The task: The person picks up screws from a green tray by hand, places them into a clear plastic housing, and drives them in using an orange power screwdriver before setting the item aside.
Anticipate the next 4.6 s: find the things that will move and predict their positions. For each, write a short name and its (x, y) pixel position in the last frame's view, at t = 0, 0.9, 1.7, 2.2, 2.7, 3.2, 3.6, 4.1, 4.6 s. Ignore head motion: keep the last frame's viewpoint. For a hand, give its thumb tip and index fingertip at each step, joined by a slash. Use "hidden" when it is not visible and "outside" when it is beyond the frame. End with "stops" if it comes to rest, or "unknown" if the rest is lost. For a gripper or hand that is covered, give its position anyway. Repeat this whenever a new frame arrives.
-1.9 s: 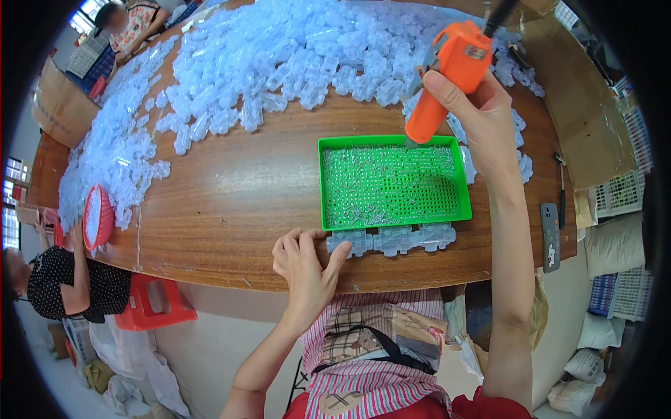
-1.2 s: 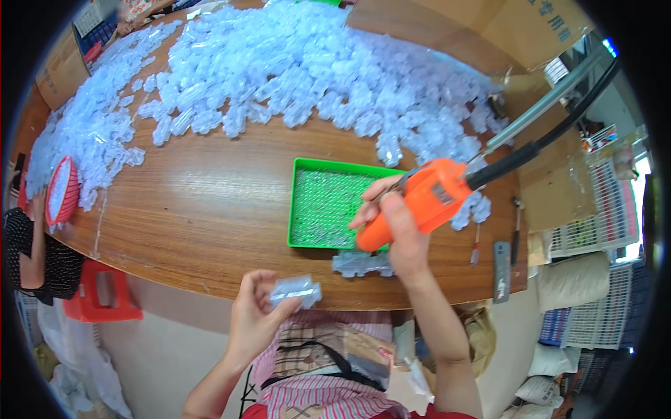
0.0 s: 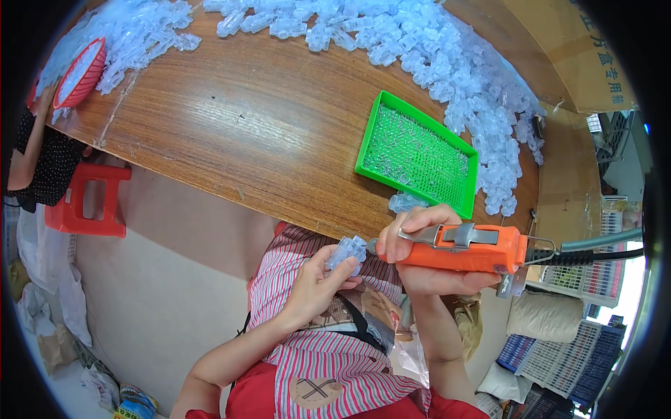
orange power screwdriver: (456, 248) (488, 262) (466, 254) (460, 258) (473, 257) (455, 269) (490, 235) (531, 228) (523, 228)
clear plastic housing: hidden (352, 255) (352, 250) (352, 248) (342, 245) (343, 246) (338, 241) (295, 161) (299, 162)
right hand: (505, 291)/(411, 225) (541, 305)/(433, 240) (459, 260)/(412, 230) (470, 291)/(386, 226) (517, 301)/(428, 234) (464, 309)/(397, 244) (538, 273)/(447, 217) (561, 273)/(501, 200) (552, 264)/(495, 203)

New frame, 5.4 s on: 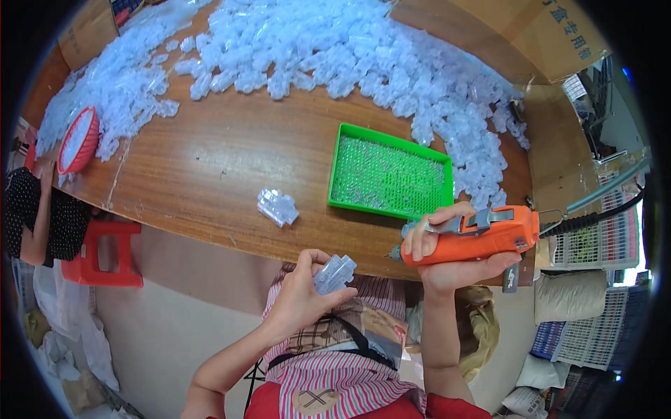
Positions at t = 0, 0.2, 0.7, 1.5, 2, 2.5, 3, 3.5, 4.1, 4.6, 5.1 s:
orange power screwdriver: (472, 236) (448, 251) (427, 266) (417, 264) (429, 274) (419, 284) (448, 273) (415, 284) (433, 253) (504, 212) (513, 217)
clear plastic housing: (333, 274) (330, 279) (338, 282) (339, 282) (338, 278) (342, 274) (329, 278) (333, 279) (331, 275) (271, 218) (280, 211)
clear plastic housing: (409, 229) (409, 229) (409, 229) (409, 229) (409, 229) (409, 229) (409, 229) (409, 229) (409, 229) (409, 229) (423, 236)
left hand: (350, 290)/(326, 260) (351, 294)/(333, 274) (337, 280)/(342, 282) (337, 282)/(338, 283) (339, 283)/(336, 281) (342, 280)/(338, 278) (336, 280)/(328, 272) (339, 280)/(327, 274) (339, 276)/(328, 269) (269, 219)/(241, 195) (411, 244)/(417, 226)
right hand: (523, 264)/(438, 219) (500, 284)/(409, 234) (483, 294)/(378, 251) (426, 285)/(365, 258) (484, 307)/(375, 262) (365, 277)/(362, 267) (508, 309)/(398, 257) (393, 302)/(370, 272) (479, 276)/(386, 243) (539, 236)/(470, 192) (534, 228)/(488, 185)

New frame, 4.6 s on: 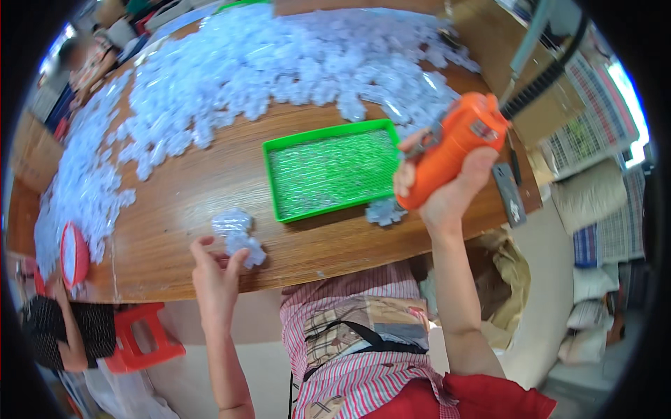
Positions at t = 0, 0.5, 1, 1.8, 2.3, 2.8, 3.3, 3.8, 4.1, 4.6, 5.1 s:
orange power screwdriver: (453, 149) (458, 150) (463, 169) (405, 255) (379, 277) (416, 235) (388, 259) (377, 279) (424, 223) (391, 254) (374, 274)
clear plastic housing: (385, 212) (392, 207) (385, 228) (325, 288) (327, 283) (324, 283) (325, 280) (324, 280) (320, 277) stops
left hand: (242, 251)/(212, 240) (387, 219)/(384, 199) (381, 238)/(369, 211) (326, 289)/(327, 287) (329, 289)/(327, 289) (322, 286)/(324, 280) (323, 282)/(322, 285) (326, 287)/(323, 285) (320, 284)/(319, 279) (326, 282)/(319, 275) (326, 282)/(318, 276)
right hand: (504, 158)/(409, 144) (495, 151)/(425, 127) (512, 182)/(429, 160) (468, 275)/(343, 254) (341, 292)/(321, 264) (497, 265)/(339, 243) (357, 272)/(325, 267) (325, 309)/(307, 268) (509, 246)/(343, 231) (425, 274)/(325, 263) (303, 292)/(302, 270)

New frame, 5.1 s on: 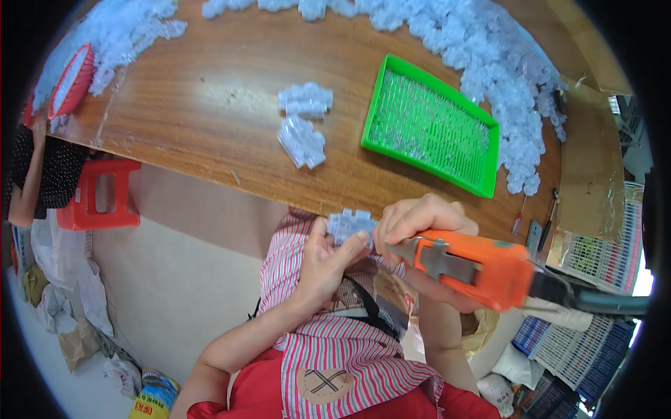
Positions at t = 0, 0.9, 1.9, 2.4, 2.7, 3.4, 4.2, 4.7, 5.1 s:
orange power screwdriver: (464, 266) (563, 57) stops
clear plastic housing: (305, 100) (305, 100) (305, 100) (296, 108) (284, 109) (478, 299) hidden hidden hidden
clear plastic housing: (301, 141) (301, 141) (301, 141) (291, 137) (281, 136) (451, 313) hidden hidden hidden
clear plastic housing: (351, 227) (398, 207) (415, 225) (454, 261) (452, 273) hidden hidden hidden hidden
left hand: (359, 234)/(349, 221) (391, 212)/(390, 169) (385, 203)/(389, 160) (314, 140)/(312, 93) (299, 148)/(291, 102) (442, 328)/(477, 309) unknown
right hand: (414, 258)/(386, 219) (460, 221)/(491, 179) (436, 231)/(410, 205) (440, 276)/(482, 249) (446, 279)/(461, 269) (349, 288)/(354, 275) outside (504, 363)/(521, 363) (529, 174)/(536, 162)

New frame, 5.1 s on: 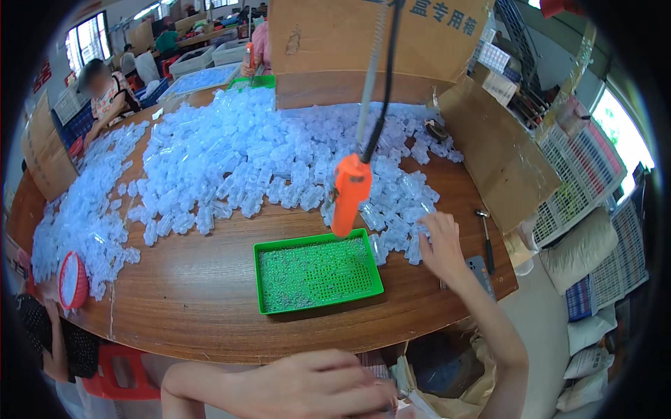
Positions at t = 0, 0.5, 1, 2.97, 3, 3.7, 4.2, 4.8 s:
orange power screwdriver: (349, 194) (349, 194) (349, 194) (349, 194) (349, 194) (349, 194) (361, 196) (404, 224)
clear plastic housing: hidden (403, 217) (381, 281) (353, 303) (352, 301) (304, 313) (278, 302) (287, 310)
left hand: (366, 407)/(403, 415) (260, 286)/(260, 267) (299, 271)/(301, 255) (337, 313)/(340, 284) (337, 313)/(338, 281) (330, 338)/(331, 286) (280, 285)/(308, 282) (314, 329)/(305, 298)
right hand: (421, 236)/(419, 223) (390, 224)/(404, 212) (385, 293)/(392, 272) (373, 293)/(369, 272) (372, 292)/(368, 272) (367, 296)/(364, 290) (328, 209)/(333, 190) (353, 236)/(353, 222)

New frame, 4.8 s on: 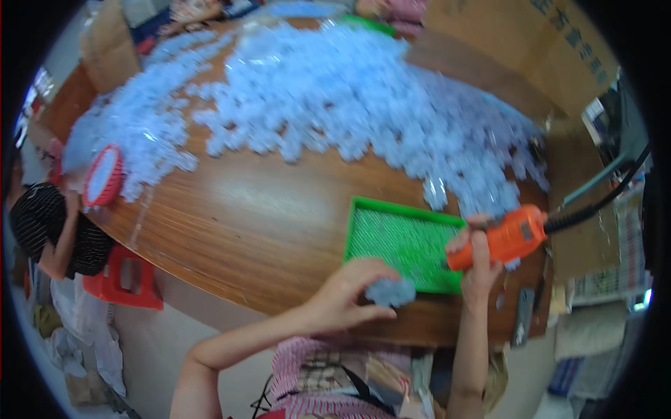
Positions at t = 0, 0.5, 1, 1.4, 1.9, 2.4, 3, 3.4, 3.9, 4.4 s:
orange power screwdriver: (500, 238) (490, 249) (463, 243) (458, 245) (449, 298) (420, 304) (488, 241) (482, 230) (467, 232) (460, 234)
clear plastic housing: (390, 291) (387, 294) (387, 294) (388, 294) (387, 293) (386, 293) (310, 237) (298, 232) (283, 226) (283, 226)
clear plastic housing: hidden hidden hidden hidden hidden hidden hidden (350, 144) (378, 244) (385, 293)
left hand: (388, 312)/(394, 278) (382, 322)/(387, 286) (381, 309)/(384, 283) (382, 308)/(384, 285) (384, 309)/(385, 284) (384, 308)/(386, 284) (313, 256)/(304, 226) (366, 157)/(351, 132) (368, 262)/(383, 223) (373, 313)/(391, 262)
right hand: (471, 234)/(471, 219) (488, 258)/(456, 234) (467, 251)/(438, 225) (469, 252)/(436, 227) (488, 361)/(445, 288) (441, 365)/(415, 297) (505, 243)/(475, 224) (471, 226)/(463, 208) (479, 240)/(444, 219) (474, 241)/(439, 221)

